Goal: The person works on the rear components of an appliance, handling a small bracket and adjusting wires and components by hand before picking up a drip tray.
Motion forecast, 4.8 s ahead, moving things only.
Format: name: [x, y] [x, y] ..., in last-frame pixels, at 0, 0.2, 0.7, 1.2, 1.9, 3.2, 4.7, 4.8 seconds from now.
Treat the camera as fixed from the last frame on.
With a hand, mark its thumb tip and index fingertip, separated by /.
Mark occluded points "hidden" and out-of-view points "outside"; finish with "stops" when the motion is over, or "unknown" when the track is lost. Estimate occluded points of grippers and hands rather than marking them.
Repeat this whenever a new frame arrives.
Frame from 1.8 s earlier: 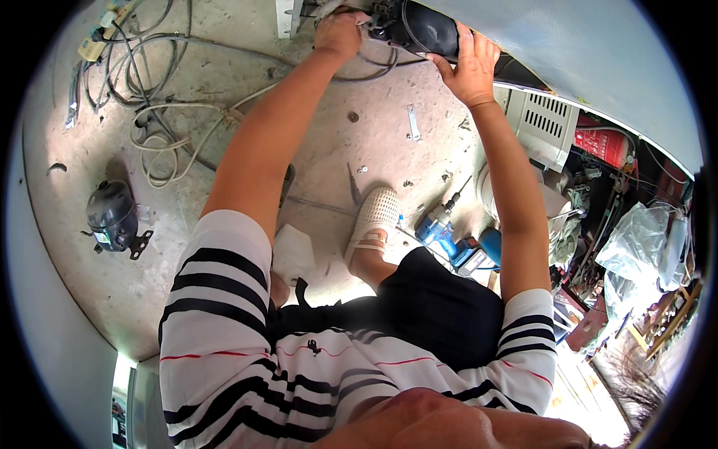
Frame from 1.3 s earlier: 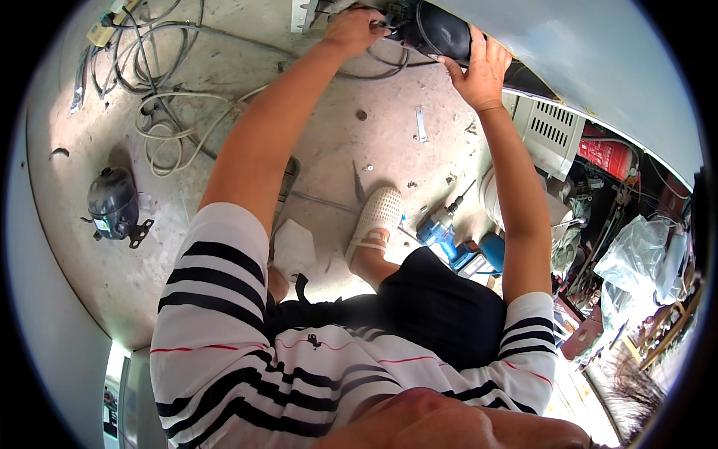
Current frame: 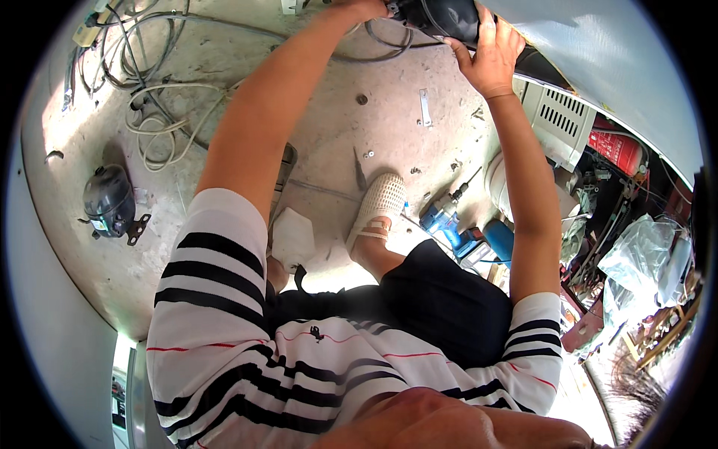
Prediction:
small flat metal bracket: [425, 108] [425, 108] [425, 108] [425, 108] [425, 108] [413, 90] [445, 96] [449, 99]
left hand: [384, 5]/outside [386, 10]/outside [394, 10]/[386, 4] [388, 8]/outside [388, 13]/outside [327, 165]/[339, 149] [444, 92]/[430, 92] [438, 78]/[424, 76]
right hand: [451, 41]/[487, 13] [450, 41]/[487, 14] [450, 41]/[485, 12] [450, 41]/[485, 14] [448, 44]/[482, 18] [404, 102]/[417, 95] [464, 108]/[456, 99] [466, 109]/[458, 100]

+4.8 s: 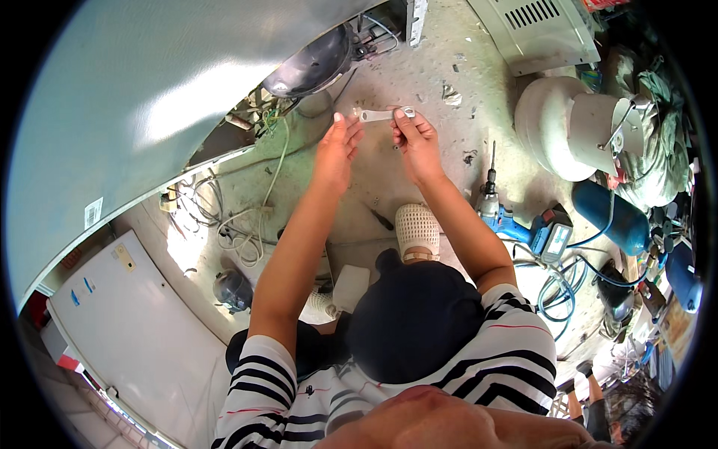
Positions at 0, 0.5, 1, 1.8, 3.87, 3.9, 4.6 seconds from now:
small flat metal bracket: [384, 114] [412, 111] [391, 57] hidden hidden hidden hidden
left hand: [348, 115]/[353, 116] [340, 180]/[334, 159] [328, 184]/[327, 162] [341, 207]/[337, 185] unknown
right hand: [398, 112]/[389, 110] [408, 112]/[410, 108] [396, 58]/[395, 60] [366, 22]/[362, 21] [356, 15]/[371, 9] [357, 15]/[371, 8] [354, 22]/[363, 11]

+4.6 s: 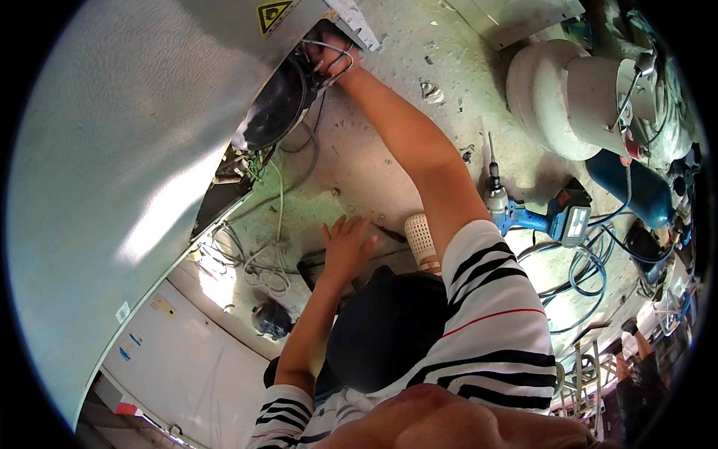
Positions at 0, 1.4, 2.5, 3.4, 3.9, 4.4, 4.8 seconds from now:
small dark bolt: hidden hidden hidden hidden hidden [380, 143] [358, 195]
left hand: [372, 241]/[364, 220] [377, 246]/[371, 226] [380, 246]/[372, 227] [340, 247]/[338, 229] [350, 250]/[346, 234] [343, 243]/[339, 227] [345, 246]/[348, 231]
right hand: [307, 41]/[313, 26] [325, 69]/[332, 63] [330, 85]/[337, 73] [389, 153]/[388, 145] [391, 158]/[393, 150] [372, 149]/[375, 142] [352, 203]/[351, 194]

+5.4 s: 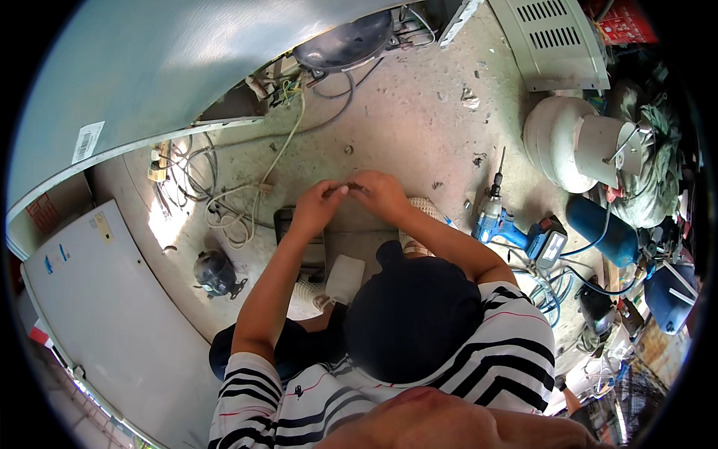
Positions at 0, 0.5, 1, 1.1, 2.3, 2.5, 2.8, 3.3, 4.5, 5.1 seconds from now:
small dark bolt: [356, 186] [353, 187] [355, 185] [355, 183] [400, 108] [418, 71] hidden hidden hidden hidden
small silver nut: [342, 189] [341, 187] [342, 184] [342, 183] [387, 103] [407, 61] hidden hidden hidden hidden
left hand: [345, 190]/[339, 188] [339, 188]/[339, 186] [340, 183]/[342, 184] [339, 183]/[341, 186] [340, 180]/[334, 167] [344, 192]/[343, 179] [333, 219]/[331, 210] [313, 232]/[308, 222] [310, 243]/[305, 233] [309, 242]/[304, 233]
right hand: [352, 192]/[350, 184] [348, 190]/[345, 184] [350, 188]/[343, 180] [350, 188]/[342, 178] [386, 108]/[388, 101] [406, 65]/[409, 61] [401, 41]/[401, 34] [379, 26]/[377, 20] [372, 22]/[373, 18] [375, 24]/[371, 15]

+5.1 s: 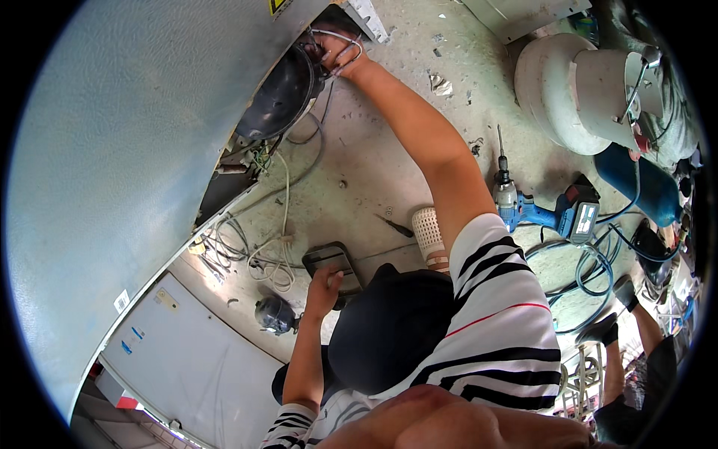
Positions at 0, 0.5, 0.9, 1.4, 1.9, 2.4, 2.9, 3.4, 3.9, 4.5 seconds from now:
right hand: [312, 48]/[304, 40] [317, 49]/[307, 40] [319, 51]/[310, 43] [310, 45]/[308, 35] [310, 50]/[303, 38] [303, 50]/[288, 40] [316, 49]/[312, 45] [306, 43]/[302, 28] [314, 50]/[309, 44] [311, 49]/[304, 35]

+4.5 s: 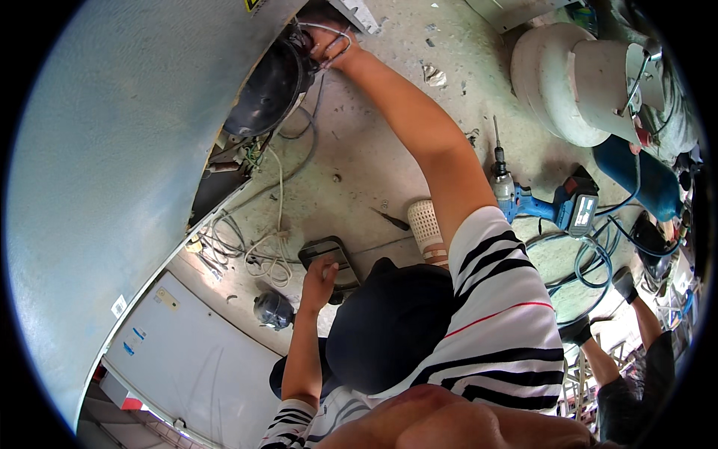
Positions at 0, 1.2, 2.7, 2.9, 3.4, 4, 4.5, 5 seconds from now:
right hand: [301, 42]/[293, 29] [313, 42]/[299, 25] [292, 50]/[288, 18] [292, 48]/[289, 19] [300, 48]/[292, 20] [302, 46]/[293, 20] [300, 48]/[287, 27] [293, 34]/[281, 15]

